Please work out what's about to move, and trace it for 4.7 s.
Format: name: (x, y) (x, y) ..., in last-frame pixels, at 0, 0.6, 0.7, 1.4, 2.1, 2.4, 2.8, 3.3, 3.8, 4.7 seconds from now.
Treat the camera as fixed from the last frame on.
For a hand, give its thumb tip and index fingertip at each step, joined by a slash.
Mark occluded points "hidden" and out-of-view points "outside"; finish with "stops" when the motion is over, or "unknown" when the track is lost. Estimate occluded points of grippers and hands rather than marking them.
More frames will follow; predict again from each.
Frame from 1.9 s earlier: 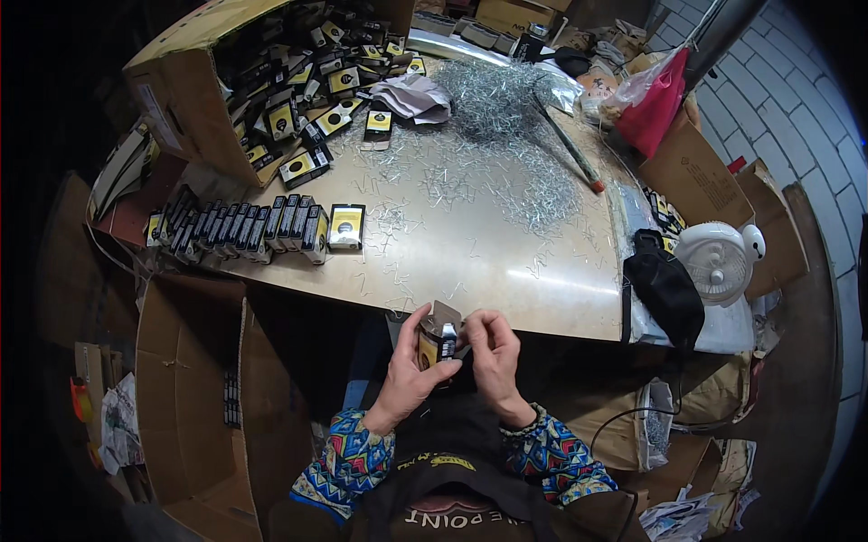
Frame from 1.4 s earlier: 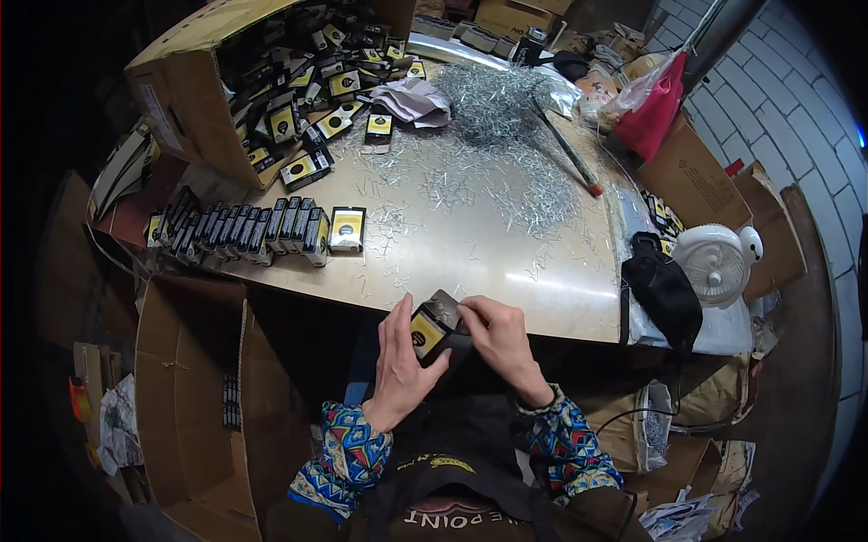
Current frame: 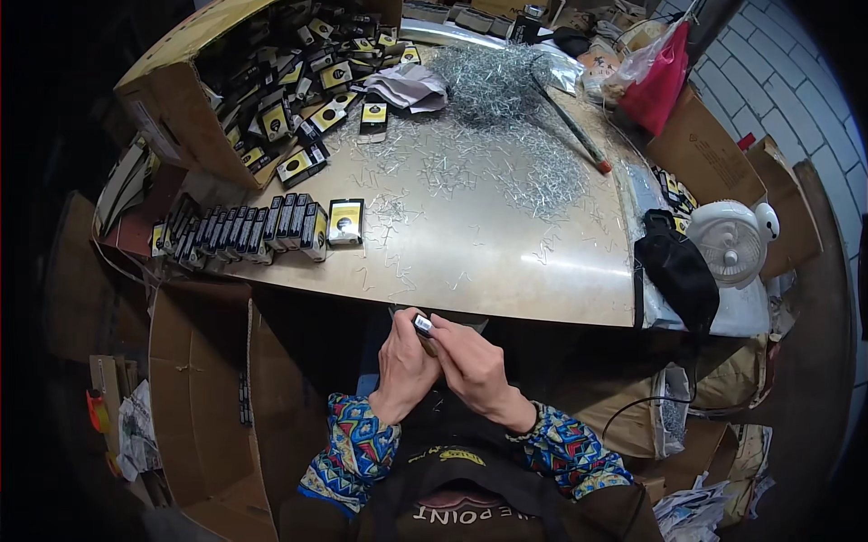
small black and yellow box: (425, 331) (376, 268) (328, 254) (348, 237) stops
small black and yellow box: (301, 164) (301, 164) (301, 164) (310, 159) (299, 231) (351, 365) (426, 406) (429, 401) (426, 395) (427, 369)
bunch of small metal pins: hidden hidden hidden hidden (469, 253) (440, 251) (426, 307) (433, 379) hidden hidden
left hand: (441, 341)/(420, 313) (369, 276)/(352, 255) (327, 255)/(307, 236) (312, 178)/(307, 157) (288, 201)/(295, 191) (339, 346)/(350, 336) (426, 389)/(428, 380) (445, 405)/(424, 372) (445, 403)/(416, 371) (441, 382)/(419, 340)
right hand: (441, 339)/(439, 325) (412, 264)/(417, 229) (364, 250)/(365, 201) (423, 209)/(429, 185) (466, 233)/(469, 209) (447, 235)/(452, 199) (406, 297)/(409, 266) (454, 357)/(441, 348) (412, 353)/(399, 326) (436, 365)/(439, 336)

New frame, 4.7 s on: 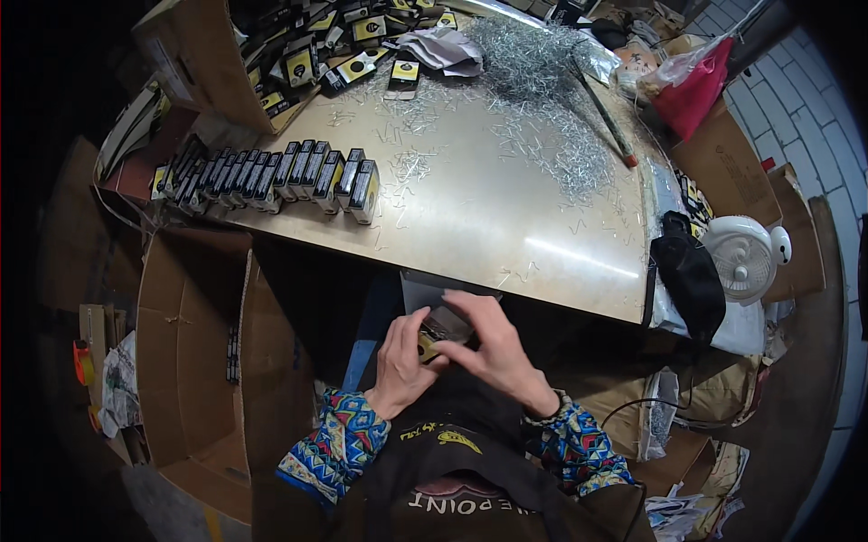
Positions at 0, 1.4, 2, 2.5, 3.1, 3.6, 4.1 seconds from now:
small black and yellow box: (431, 340) (436, 324) (443, 316) (468, 242) (392, 189) (392, 189) (398, 183)
small black and yellow box: (403, 76) (403, 76) (403, 76) (403, 76) (403, 76) (400, 96) (349, 101)
left hand: (442, 355)/(426, 308) (444, 333)/(429, 299) (456, 327)/(432, 283) (461, 260)/(448, 222) (364, 114)/(378, 90) (388, 109)/(397, 85) (350, 118)/(344, 87)
right hand: (442, 337)/(449, 306) (448, 329)/(447, 312) (469, 313)/(468, 297) (491, 250)/(506, 215) (530, 184)/(532, 165) (514, 204)/(523, 176) (401, 202)/(397, 148)

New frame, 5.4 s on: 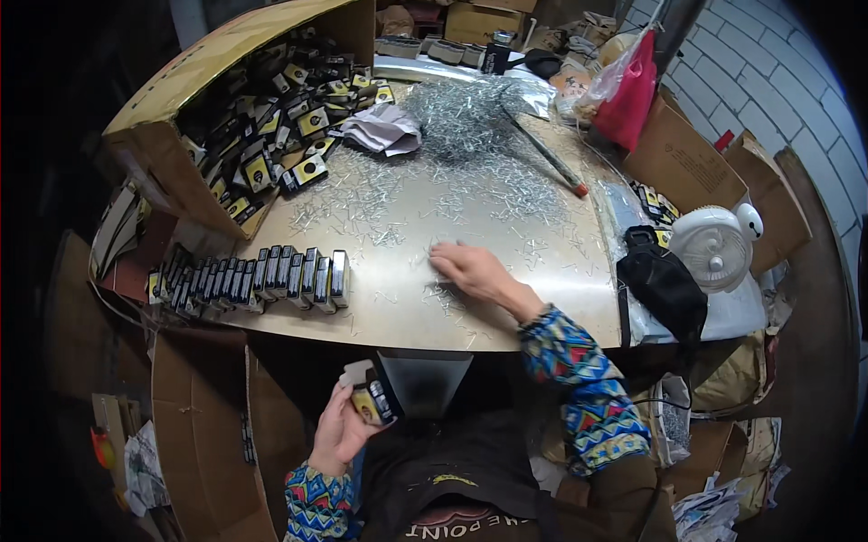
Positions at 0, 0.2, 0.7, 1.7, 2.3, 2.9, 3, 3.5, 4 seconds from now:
small black and yellow box: (369, 400) (388, 425) (421, 439) (416, 422) (420, 411) (421, 407) (416, 404) (415, 390) (422, 386)
left hand: (349, 384)/(361, 370) (385, 413)/(388, 403) (417, 424)/(418, 415) (439, 432)/(401, 389) (434, 416)/(404, 379) (436, 410)/(410, 383) (439, 407)/(404, 380) (436, 396)/(403, 360) (435, 389)/(411, 369)
right hand: (443, 265)/(438, 248) (428, 281)/(423, 255) (418, 377)/(413, 345) (437, 412)/(434, 405) (427, 402)/(425, 388) (430, 405)/(431, 381) (436, 405)/(439, 380) (431, 398)/(426, 382) (433, 385)/(432, 374)

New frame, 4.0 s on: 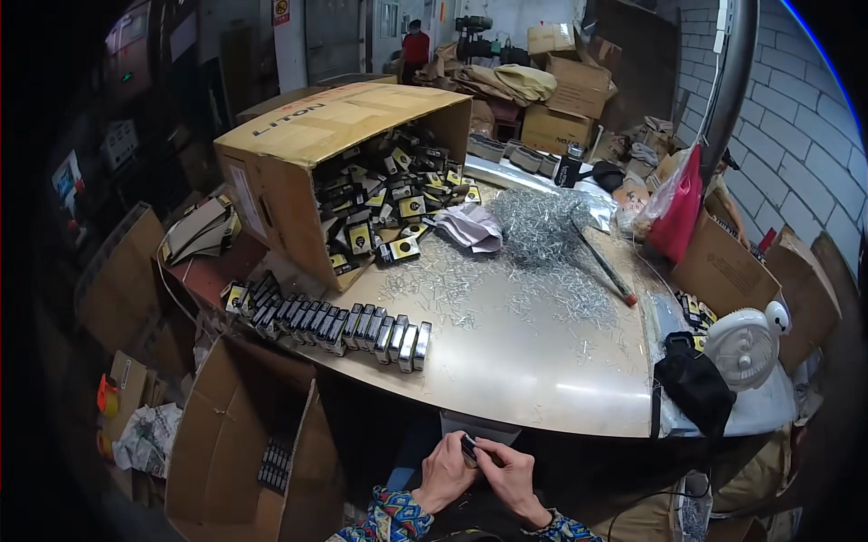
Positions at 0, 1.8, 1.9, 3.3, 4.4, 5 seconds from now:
small black and yellow box: (469, 449) (492, 358) (474, 342) (438, 348) stops
small black and yellow box: (401, 249) (401, 249) (401, 249) (476, 400) (455, 493) (450, 489)
left hand: (479, 454)/(462, 433) (481, 374)/(478, 339) (466, 363)/(464, 332) (460, 419)/(463, 377) (471, 495)/(459, 477) (458, 503)/(444, 479)
right hand: (480, 449)/(481, 439) (508, 390)/(520, 359) (508, 385)/(517, 355) (528, 367)/(531, 343) (489, 454)/(477, 438) (462, 502)/(451, 488)

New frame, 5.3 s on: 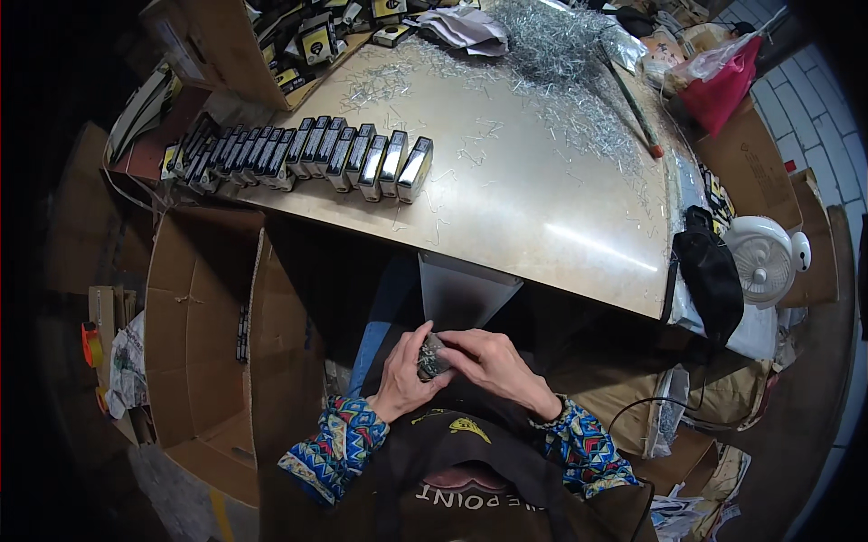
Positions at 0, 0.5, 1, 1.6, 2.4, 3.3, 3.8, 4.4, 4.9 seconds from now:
small black and yellow box: (431, 358) (442, 322) (460, 304) (465, 301) (463, 299) (470, 291) (468, 297) (469, 295) (534, 258)
left hand: (447, 373)/(427, 322) (459, 339)/(433, 282) (462, 325)/(443, 264) (471, 323)/(457, 257) (469, 319)/(455, 253) (483, 313)/(453, 244) (481, 311)/(461, 262) (473, 310)/(463, 273) (489, 296)/(477, 243)
right hand: (449, 349)/(447, 337) (461, 338)/(460, 315) (492, 294)/(493, 278) (483, 308)/(484, 279) (496, 281)/(500, 265) (489, 297)/(505, 263) (481, 305)/(485, 279) (479, 300)/(478, 280) (556, 271)/(562, 251)

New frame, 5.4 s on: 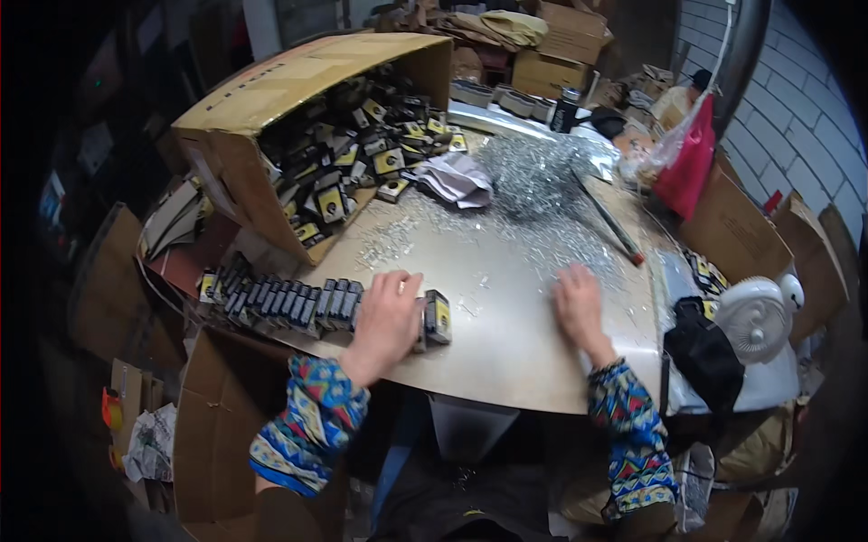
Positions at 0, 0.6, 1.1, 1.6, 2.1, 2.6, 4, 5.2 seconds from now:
small black and yellow box: hidden (345, 208) (375, 282) (429, 474) (451, 482) (446, 482) (459, 430) (471, 350)
left hand: (419, 303)/(417, 276) (351, 225)/(328, 203) (378, 286)/(382, 265) (431, 460)/(433, 451) (454, 469)/(453, 458) (454, 499)/(441, 461) (474, 446)/(448, 405) (481, 371)/(466, 329)
right hand: (555, 292)/(558, 279) (542, 293)/(543, 276) (506, 332)/(503, 305) (460, 361)/(458, 336) (477, 438)/(468, 420) (462, 479)/(453, 466) (486, 425)/(487, 409) (499, 327)/(493, 313)

